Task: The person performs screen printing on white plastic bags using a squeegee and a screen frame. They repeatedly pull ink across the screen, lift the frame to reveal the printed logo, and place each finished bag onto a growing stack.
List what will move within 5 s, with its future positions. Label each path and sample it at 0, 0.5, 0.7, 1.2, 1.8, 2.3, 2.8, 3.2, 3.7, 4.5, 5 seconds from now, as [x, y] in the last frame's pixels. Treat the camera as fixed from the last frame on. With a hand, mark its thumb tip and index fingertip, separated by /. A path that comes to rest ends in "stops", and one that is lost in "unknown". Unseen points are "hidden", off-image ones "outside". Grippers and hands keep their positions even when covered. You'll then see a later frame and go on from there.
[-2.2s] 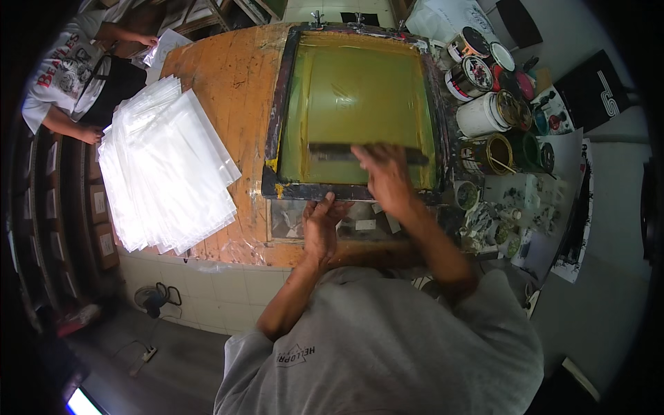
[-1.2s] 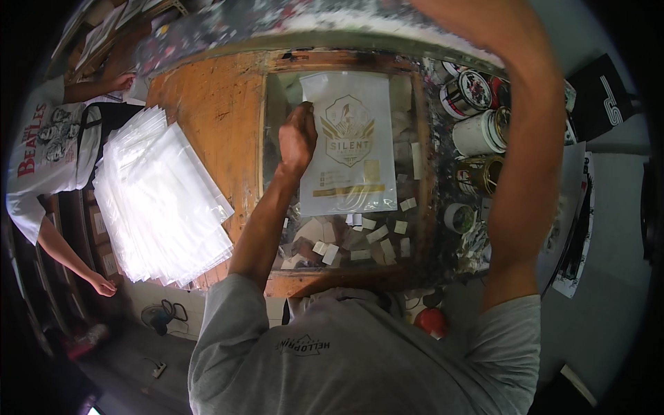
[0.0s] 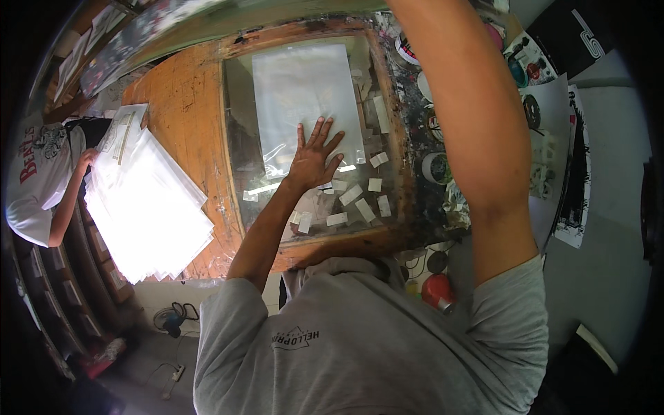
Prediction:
ink-stained squeegee: hidden hidden hidden [315, 155] [317, 153] [299, 43] [317, 154] [279, 64] hidden hidden hidden
hinged screen printing frame: [239, 16] [228, 16] [215, 19] [303, 106] [307, 105] [305, 107] [305, 105] [278, 70] outside outside outside
white plastic bag: [307, 109] [307, 113] [308, 114] hidden hidden hidden hidden [296, 148] [302, 104] [84, 133] [84, 133]
white plastic bag: hidden hidden hidden hidden hidden hidden hidden hidden hidden [209, 150] [306, 108]
left hand: [341, 156]/[341, 131] [335, 169]/[325, 146] [336, 168]/[328, 147] [269, 208]/[281, 190] [284, 194]/[290, 194] [281, 203]/[289, 205] [274, 205]/[285, 200] [216, 161]/[224, 144] [267, 84]/[268, 76] [254, 157]/[235, 140] [344, 145]/[339, 120]
right hand: outside outside outside [295, 158]/[293, 134] [319, 160]/[300, 138] [300, 52]/[286, 29] [314, 163]/[297, 136] [245, 90]/[261, 31] unknown

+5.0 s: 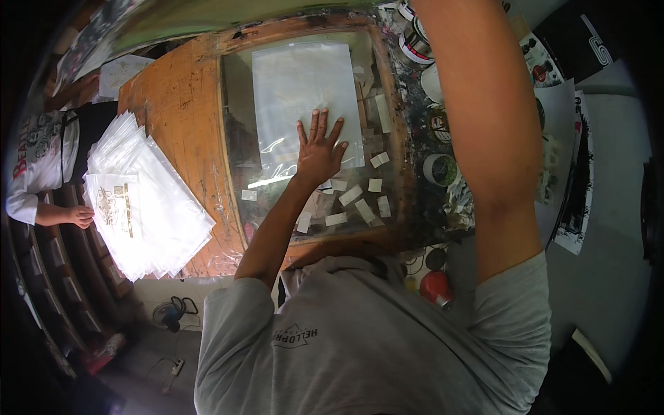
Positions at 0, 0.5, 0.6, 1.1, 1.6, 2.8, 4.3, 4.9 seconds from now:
ink-stained squeegee: hidden hidden hidden [286, 17] hidden [304, 58] [300, 60] [315, 133]
hinged screen printing frame: outside [209, 17] [204, 22] [282, 51] [208, 47] [303, 104] stops
left hand: [345, 145]/[340, 119] [336, 169]/[326, 146] [336, 169]/[328, 147] [319, 169]/[310, 149] [333, 168]/[310, 143] [291, 209]/[294, 210] [288, 204]/[293, 205] [283, 207]/[287, 213]

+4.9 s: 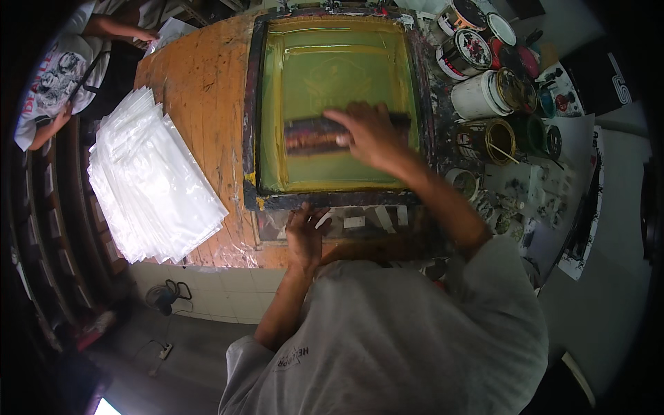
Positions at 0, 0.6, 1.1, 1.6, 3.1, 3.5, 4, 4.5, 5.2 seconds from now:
ink-stained squeegee: [347, 134] hidden hidden hidden hidden [347, 103] [342, 35] [347, 149] [345, 167]
hinged screen printing frame: [337, 106] hidden hidden outside hidden [348, 94] [337, 101] stops
white plastic bag: hidden [341, 112] [321, 105] [76, 117] stops
white plastic bag: hidden hidden hidden [186, 192] [341, 111] [346, 174] hidden hidden hidden
left hand: [303, 204]/[305, 211] [295, 46]/[299, 41] [267, 73]/[267, 69] [175, 204]/[155, 206] [358, 170]/[350, 146] [329, 193]/[316, 160] [307, 205]/[311, 204] [313, 202]/[314, 202] [308, 194]/[312, 188]

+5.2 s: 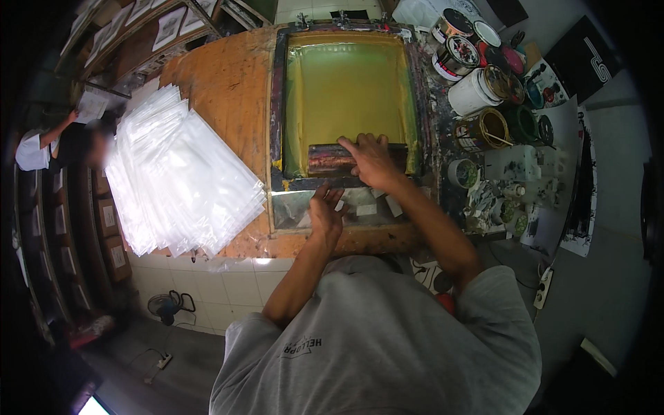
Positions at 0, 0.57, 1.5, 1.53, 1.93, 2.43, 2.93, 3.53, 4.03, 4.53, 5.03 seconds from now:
ink-stained squeegee: [357, 159] [348, 72] [358, 115] [355, 126] [361, 105] hidden hidden hidden hidden hidden [363, 84]
hinged screen printing frame: [348, 104] [348, 104] [348, 102] [343, 102] [345, 75] outside outside outside outside [314, 3] [360, 73]
white plastic bag: hidden hidden hidden hidden hidden [350, 105] [213, 128] hidden hidden hidden [106, 99]
white plastic bag: hidden hidden hidden hidden hidden hidden hidden [314, 110] [351, 101] [351, 112] [365, 148]
left hand: [322, 184]/[325, 183] [321, 191]/[324, 190] [324, 188]/[323, 194] [323, 188]/[322, 193] [308, 152]/[310, 148] [305, 79]/[302, 74] [165, 140]/[160, 139] [349, 135]/[341, 114] [368, 146]/[361, 123] [367, 169]/[362, 146] [337, 166]/[324, 138]
right hand: [355, 164]/[340, 139] [347, 78]/[334, 55] [358, 120]/[343, 104] [359, 133]/[343, 117] [356, 109]/[353, 90] outside outside outside unknown

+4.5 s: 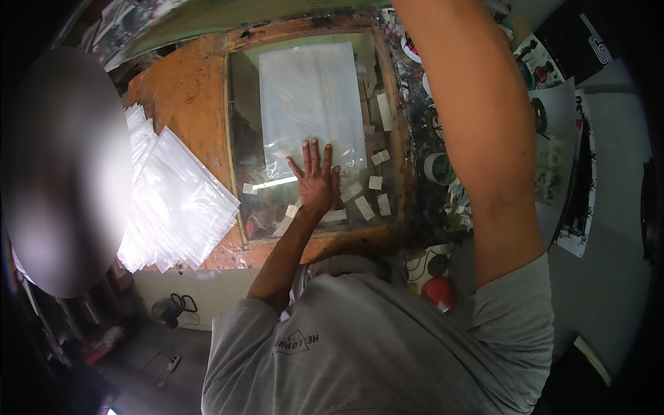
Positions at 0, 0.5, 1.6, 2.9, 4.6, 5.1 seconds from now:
ink-stained squeegee: hidden [291, 98] [310, 60] hidden hidden hidden
hinged screen printing frame: [218, 16] [286, 85] [311, 101] [199, 14] hidden [214, 15]
white plastic bag: [312, 110] [131, 193] stops
left hand: [337, 169]/[328, 145] [283, 186]/[270, 155] [285, 199]/[291, 196] [260, 62]/[260, 56] [333, 147]/[323, 124] [336, 169]/[331, 145]
right hand: outside [251, 105]/[264, 78] [308, 70]/[293, 44] outside unknown

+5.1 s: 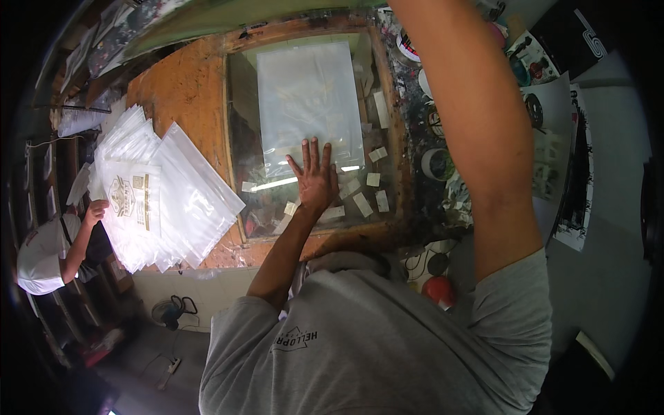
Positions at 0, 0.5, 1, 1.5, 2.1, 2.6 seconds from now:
ink-stained squeegee: hidden outside [306, 64] [306, 113] [318, 157] [303, 70]
hinged screen printing frame: [207, 19] [255, 33] [302, 99] stops
white plastic bag: [309, 108] [294, 116] hidden hidden hidden hidden
left hand: [333, 168]/[327, 144] [322, 171]/[317, 150] [286, 198]/[293, 198] [291, 199]/[295, 197] [288, 193]/[296, 185] [289, 200]/[293, 197]
right hand: outside [203, 9]/outside [307, 71]/[296, 58] [309, 123]/[293, 111] [320, 161]/[303, 138] [302, 77]/[289, 54]

